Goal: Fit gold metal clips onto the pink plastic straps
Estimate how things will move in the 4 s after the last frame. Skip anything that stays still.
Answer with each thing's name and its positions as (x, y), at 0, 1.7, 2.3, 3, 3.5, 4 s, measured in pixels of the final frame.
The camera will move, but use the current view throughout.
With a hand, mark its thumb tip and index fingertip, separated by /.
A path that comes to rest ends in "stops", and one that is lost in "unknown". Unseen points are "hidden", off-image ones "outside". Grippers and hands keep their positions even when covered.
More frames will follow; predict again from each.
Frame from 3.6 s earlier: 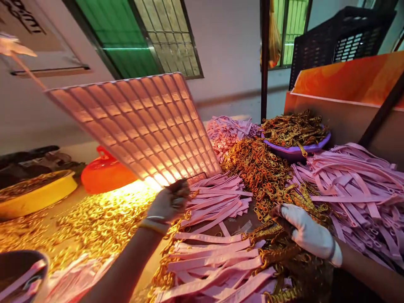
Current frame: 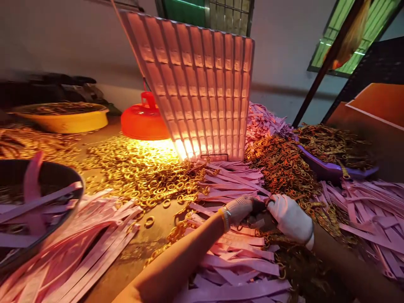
handful of gold rings: (240, 225) hidden (263, 254) hidden hidden hidden
gold metal clip: (268, 202) (281, 201) (277, 221) (272, 229) hidden hidden
left hand: (269, 208)/(261, 212) (270, 199)/(269, 199) (278, 222)/(270, 234) (277, 234)/(272, 248) (252, 241)/(255, 235) unknown
right hand: (276, 210)/(269, 208) (289, 218)/(282, 206) (285, 236)/(277, 230) (279, 243)/(277, 235) (272, 249)/(273, 241) (315, 219)/(310, 218)

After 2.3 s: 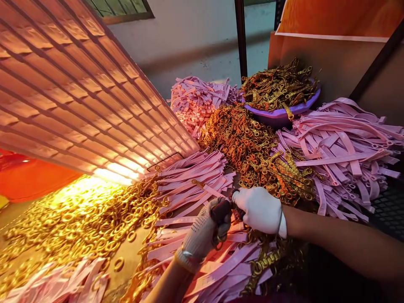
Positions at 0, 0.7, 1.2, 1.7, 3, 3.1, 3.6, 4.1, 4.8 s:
handful of gold rings: (218, 242) hidden hidden hidden (218, 226) (218, 227) (218, 230) hidden hidden
gold metal clip: (232, 199) (233, 207) hidden hidden hidden hidden hidden hidden hidden
gold metal clip: hidden hidden hidden (269, 164) (229, 191) (222, 193) (229, 200) (235, 181) (220, 206)
left hand: (229, 202)/(228, 215) (235, 211)/(235, 224) (213, 230)/(216, 223) unknown
right hand: (244, 208)/(237, 206) (243, 215)/(242, 208) (237, 225)/(237, 216) (275, 172)/(272, 173) unknown

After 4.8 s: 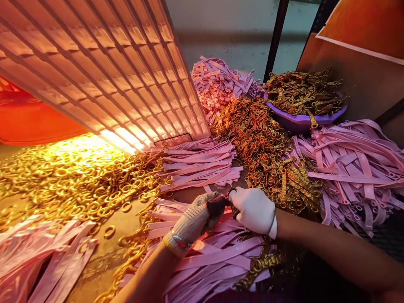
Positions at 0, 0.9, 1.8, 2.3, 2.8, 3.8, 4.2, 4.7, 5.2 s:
gold metal clip: hidden hidden hidden (246, 192) (226, 197) (230, 203) (230, 209) (247, 185) (231, 202)
left hand: (226, 197)/(223, 211) (230, 215)/(237, 216) (228, 218)/(231, 187) (230, 222)/(234, 188) unknown
right hand: (238, 208)/(232, 201) (237, 221)/(237, 212) (282, 170)/(277, 166) (249, 185)/(244, 182) (230, 217)/(216, 202) (241, 216)/(230, 207) (240, 223)/(237, 217) (255, 198)/(247, 191) unknown

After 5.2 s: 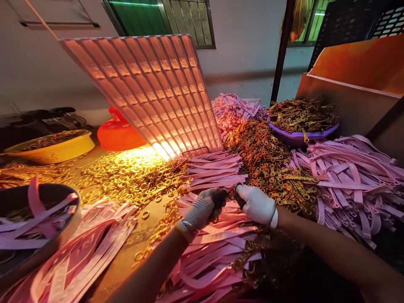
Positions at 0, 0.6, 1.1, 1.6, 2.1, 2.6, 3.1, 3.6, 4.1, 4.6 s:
gold metal clip: (232, 193) (230, 207) hidden hidden hidden hidden hidden hidden hidden hidden
gold metal clip: hidden hidden hidden hidden (254, 184) (221, 207) (227, 206) (230, 208) (229, 206) (236, 198)
left hand: (226, 190)/(225, 202) (231, 216)/(230, 230) (228, 223)/(229, 228) (197, 203)/(207, 207) (229, 219)/(237, 199) (235, 227)/(234, 209) unknown

